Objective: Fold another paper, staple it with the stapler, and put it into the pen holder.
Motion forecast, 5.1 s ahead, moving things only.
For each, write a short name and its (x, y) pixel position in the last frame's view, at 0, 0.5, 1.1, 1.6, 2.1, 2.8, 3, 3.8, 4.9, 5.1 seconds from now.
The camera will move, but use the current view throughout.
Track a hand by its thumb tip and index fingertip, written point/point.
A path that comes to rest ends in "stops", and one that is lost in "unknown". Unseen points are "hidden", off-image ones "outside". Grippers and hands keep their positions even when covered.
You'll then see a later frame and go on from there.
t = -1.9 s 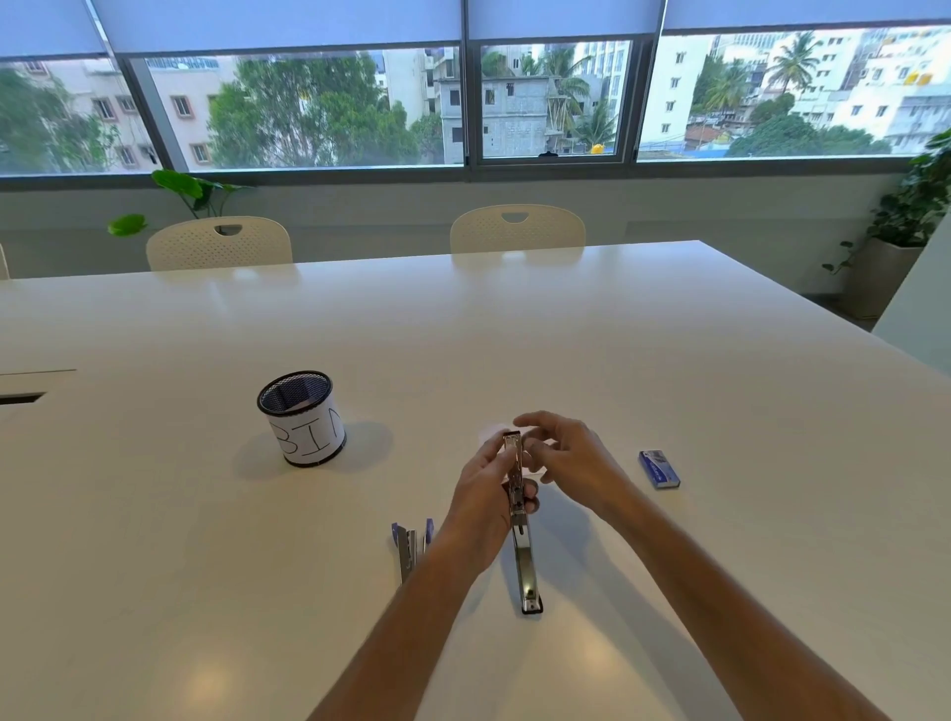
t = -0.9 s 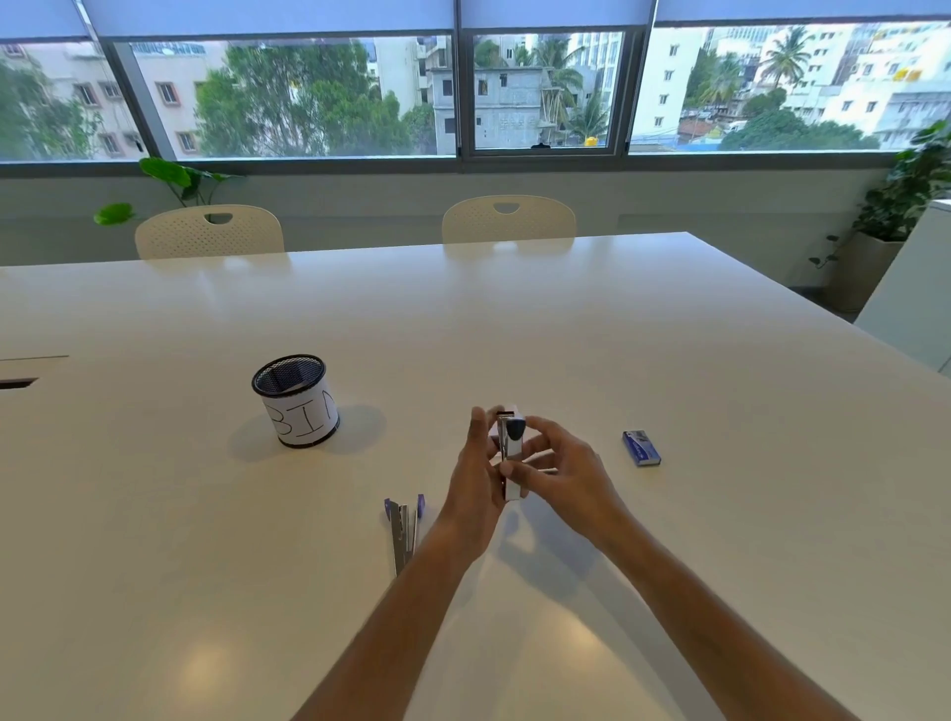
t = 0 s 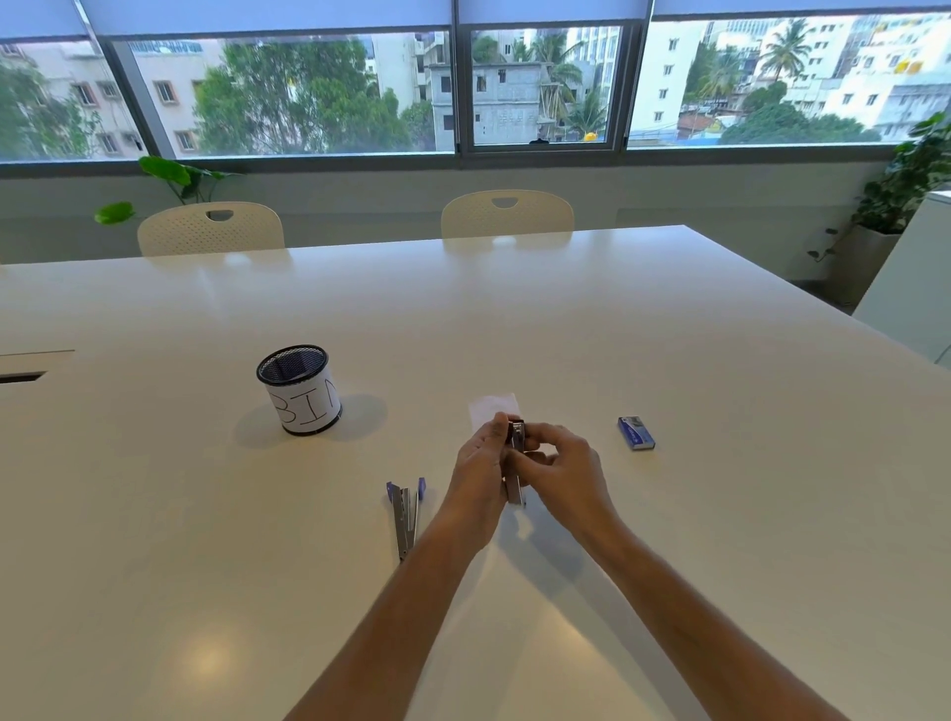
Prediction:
silver stapler with black tips: (514, 462) (516, 475) (510, 498) stops
small white paper: (495, 415) (495, 415) (495, 415) (494, 416) (496, 412) (488, 412) (490, 411) (488, 383) stops
left hand: (503, 417)/(531, 427) (482, 403)/(510, 413) (481, 422)/(471, 396) (490, 433)/(469, 388) (488, 441)/(470, 387) (486, 442)/(473, 387) (486, 440)/(474, 388) (469, 395)/(464, 384) stops
right hand: (500, 446)/(507, 430) (500, 456)/(512, 456) (495, 481)/(525, 491) (485, 481)/(520, 486) (500, 424)/(498, 386) (503, 437)/(497, 383) (503, 437)/(497, 383) (498, 398)/(495, 381) (502, 391)/(503, 393) (500, 388)/(501, 388)

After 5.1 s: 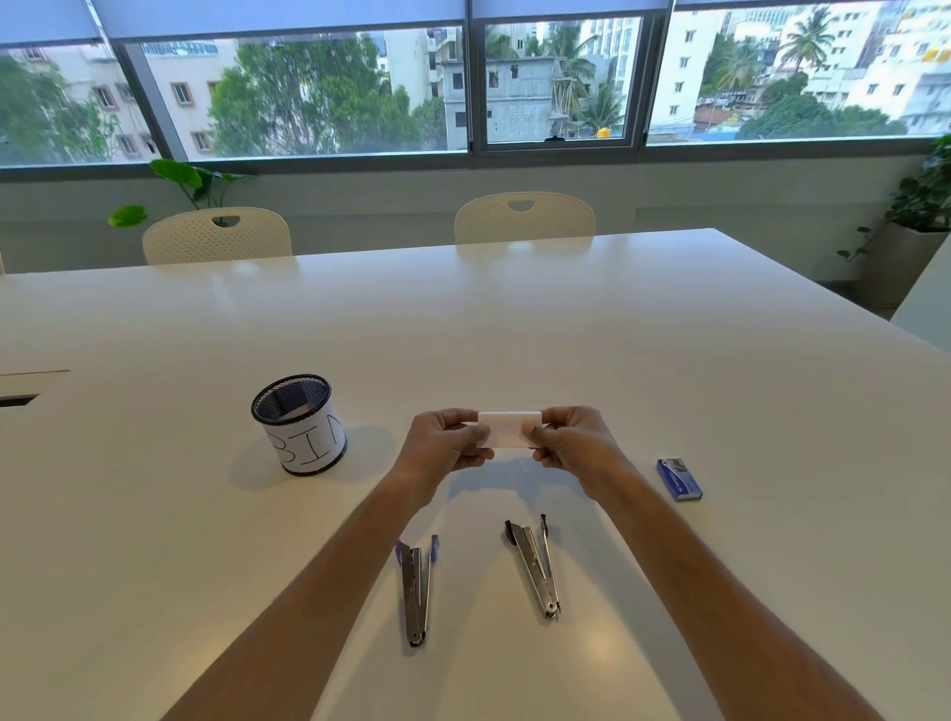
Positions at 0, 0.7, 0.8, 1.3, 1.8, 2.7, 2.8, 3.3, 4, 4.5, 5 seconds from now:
silver stapler with black tips: (535, 565) (535, 565) (535, 565) (535, 565) (535, 565) (535, 565) (535, 565) (532, 567) (529, 530) (531, 428) (515, 422)
small white paper: (508, 430) (501, 431) (501, 431) (496, 437) (502, 432) (486, 430) (483, 433) (486, 440) (486, 430) stops
left hand: (486, 430)/(485, 419) (490, 417)/(492, 425) (491, 415)/(495, 424) (487, 417)/(494, 428) (481, 406)/(497, 420) (474, 438)/(474, 422) (470, 443)/(470, 426) (471, 453)/(471, 438) (467, 441)/(469, 426) (477, 433)/(488, 430) (478, 433)/(486, 426)
right hand: (524, 427)/(525, 427) (511, 426)/(512, 427) (509, 412)/(508, 422) (508, 415)/(506, 427) (525, 396)/(511, 426) (522, 416)/(529, 434) (518, 437)/(539, 461) (494, 538)/(543, 523) (512, 511)/(535, 516) (504, 428)/(528, 414) (501, 448)/(514, 403)

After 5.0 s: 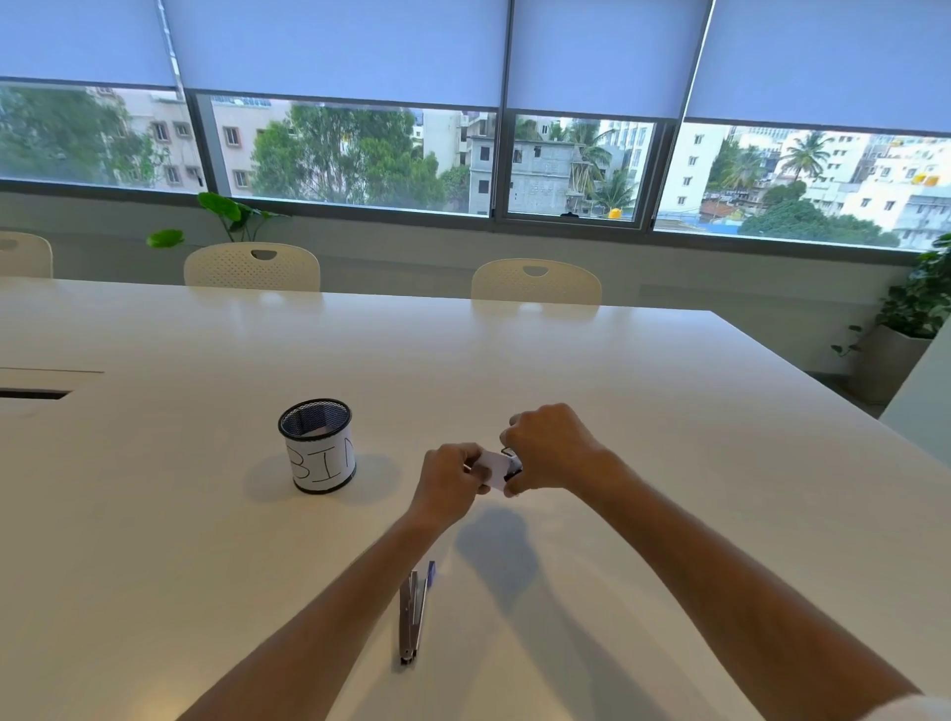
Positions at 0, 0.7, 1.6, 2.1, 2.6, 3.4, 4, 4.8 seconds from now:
silver stapler with black tips: (517, 462) (503, 469) (517, 469) (524, 504) (531, 566) (511, 600) stops
left hand: (481, 470)/(490, 464) (493, 462)/(496, 464) (475, 476)/(485, 469) (464, 475)/(476, 475) (472, 479)/(481, 477) (479, 458)/(485, 477) (486, 455)/(491, 492) (486, 457)/(489, 450)
right hand: (502, 486)/(517, 446) (493, 493)/(510, 461) (502, 484)/(513, 459) (507, 510)/(545, 514) (508, 540)/(537, 539) (489, 560)/(516, 556) (471, 499)/(508, 465) (513, 457)/(510, 449)

